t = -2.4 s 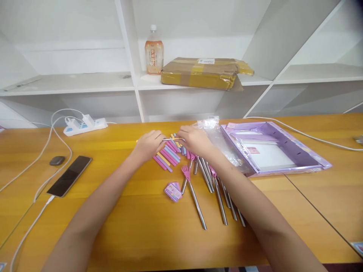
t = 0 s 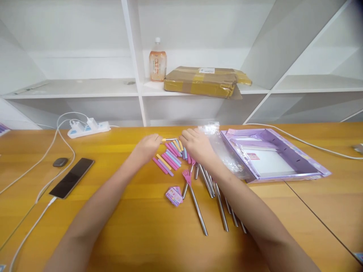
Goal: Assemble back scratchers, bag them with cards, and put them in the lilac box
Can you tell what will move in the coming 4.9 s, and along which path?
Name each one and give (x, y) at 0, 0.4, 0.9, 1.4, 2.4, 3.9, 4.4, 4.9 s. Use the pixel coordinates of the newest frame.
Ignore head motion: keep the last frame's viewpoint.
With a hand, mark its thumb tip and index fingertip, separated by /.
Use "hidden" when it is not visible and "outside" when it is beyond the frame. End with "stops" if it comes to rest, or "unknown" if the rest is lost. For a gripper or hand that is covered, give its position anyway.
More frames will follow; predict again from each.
yellow telescopic back scratcher: (167, 140) (167, 141) (166, 142) (166, 140) (178, 120) (164, 140) (163, 140) (163, 136)
clear plastic bag: hidden hidden hidden hidden hidden hidden (222, 147) (215, 141)
left hand: (159, 141)/(157, 145) (158, 144)/(159, 145) (159, 142)/(158, 143) (157, 140)/(157, 142) (115, 118)/(114, 119) (159, 142)/(156, 146) (157, 142)/(157, 147) (157, 140)/(164, 136)
right hand: (185, 136)/(185, 141) (179, 139)/(182, 141) (179, 140)/(182, 142) (180, 138)/(183, 140) (249, 122)/(249, 122) (212, 142)/(217, 140) (220, 152)/(224, 148) (216, 127)/(221, 132)

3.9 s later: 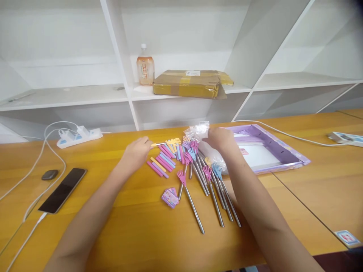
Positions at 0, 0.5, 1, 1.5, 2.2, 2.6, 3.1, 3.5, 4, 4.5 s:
yellow telescopic back scratcher: (157, 144) (155, 144) (155, 140) (159, 141) (162, 137) (169, 138) (185, 152) (183, 140) (183, 139) (172, 141)
clear plastic bag: hidden (214, 146) (206, 142) (192, 142) (166, 144) (167, 143) (131, 128) (117, 125) (123, 129) (139, 135)
left hand: (152, 147)/(149, 150) (150, 146)/(150, 151) (150, 144)/(157, 140) (166, 147)/(168, 149) (172, 149)/(170, 154) (173, 152)/(170, 157) (134, 124)/(134, 130) (125, 118)/(125, 125) (143, 128)/(136, 127) (154, 136)/(153, 137)
right hand: (203, 142)/(208, 140) (212, 151)/(216, 147) (205, 128)/(210, 132) unknown

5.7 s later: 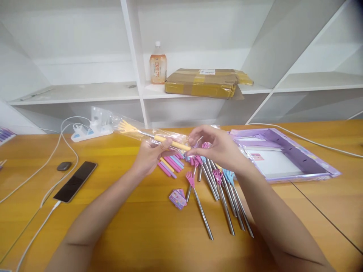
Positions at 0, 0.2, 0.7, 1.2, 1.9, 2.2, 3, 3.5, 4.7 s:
yellow telescopic back scratcher: (155, 138) (152, 134) (145, 129) (156, 134) (163, 137) (164, 137) (157, 175) (158, 180) (163, 186)
clear plastic bag: (141, 131) (144, 129) (141, 127) (150, 127) (158, 129) (157, 124) (156, 167) (158, 174) (164, 180)
small lilac printed card: hidden hidden hidden hidden hidden hidden hidden (179, 196) (171, 147)
left hand: (173, 139)/(173, 142) (178, 143)/(180, 147) (169, 134)/(169, 138) (179, 146)/(178, 148) (182, 159)/(181, 144) (180, 159)/(181, 145) (163, 137)/(159, 142) (165, 142)/(161, 142) (170, 137)/(171, 144)
right hand: (185, 154)/(190, 140) (178, 154)/(185, 143) (192, 142)/(184, 132) (181, 151)/(180, 153) (177, 154)/(180, 153) (175, 154)/(181, 154) (164, 204)/(164, 198) (179, 199)/(179, 187) (178, 145)/(177, 147)

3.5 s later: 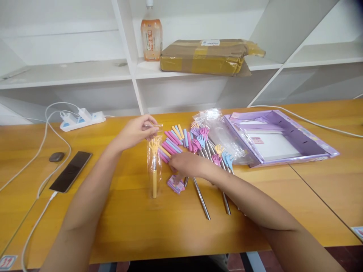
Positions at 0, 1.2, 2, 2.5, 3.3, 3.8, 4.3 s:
yellow telescopic back scratcher: (154, 168) (160, 174) (161, 175) (163, 179) (163, 178) (165, 173) (164, 174)
clear plastic bag: (154, 162) (161, 168) (162, 167) (164, 172) (164, 170) (166, 166) (166, 168)
small lilac printed card: (177, 182) (168, 134) (173, 126) (176, 129) stops
left hand: (161, 128)/(156, 128) (166, 121)/(167, 130) (170, 126)/(170, 128) (176, 141)/(175, 132) (174, 139)/(177, 123) (173, 141)/(180, 122) (175, 138)/(173, 131)
right hand: (177, 185)/(177, 173) (175, 130)/(173, 133) (178, 126)/(172, 127) (186, 131)/(173, 121) (179, 124)/(178, 130) (182, 117)/(181, 125) (172, 137)/(177, 138)

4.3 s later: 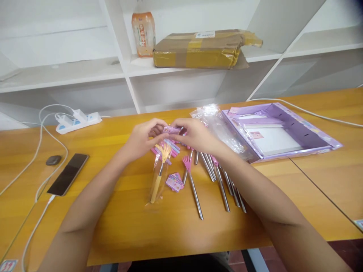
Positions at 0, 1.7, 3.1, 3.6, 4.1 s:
yellow telescopic back scratcher: (159, 175) (263, 112) hidden (262, 132) (256, 135)
clear plastic bag: (161, 168) (262, 103) hidden (259, 129) (254, 131)
small lilac printed card: (172, 130) (256, 72) hidden (246, 115) (241, 114)
left hand: (169, 137)/(167, 129) (138, 105)/(143, 111) (144, 115)/(146, 114) (144, 117)/(146, 114) (144, 119)/(146, 115)
right hand: (166, 136)/(171, 137) (252, 112)/(269, 101) unknown

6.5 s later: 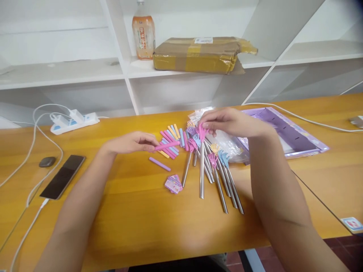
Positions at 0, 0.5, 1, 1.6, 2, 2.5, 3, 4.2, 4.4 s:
pink handle sleeve: (167, 146) (143, 122) (138, 120) (134, 124) (141, 126) (141, 119) (138, 127) stops
pink claw with metal shaft: (202, 161) (200, 109) (194, 102) (188, 105) (176, 114) (175, 111) (169, 120) (164, 125) (165, 126)
left hand: (157, 151)/(160, 153) (155, 131)/(150, 124) (155, 124)/(142, 121) (152, 125)/(142, 123) (157, 128)/(148, 126) (125, 100)/(138, 111) (132, 111)/(139, 121) (153, 131)/(153, 131) (152, 131)/(151, 131)
right hand: (201, 127)/(204, 134) (226, 89)/(221, 92) (224, 83)/(219, 87) (215, 89)/(211, 95) (201, 101)/(196, 110) (198, 99)/(199, 105) (186, 110)/(187, 117) (177, 126)/(178, 127) (181, 123)/(178, 127)

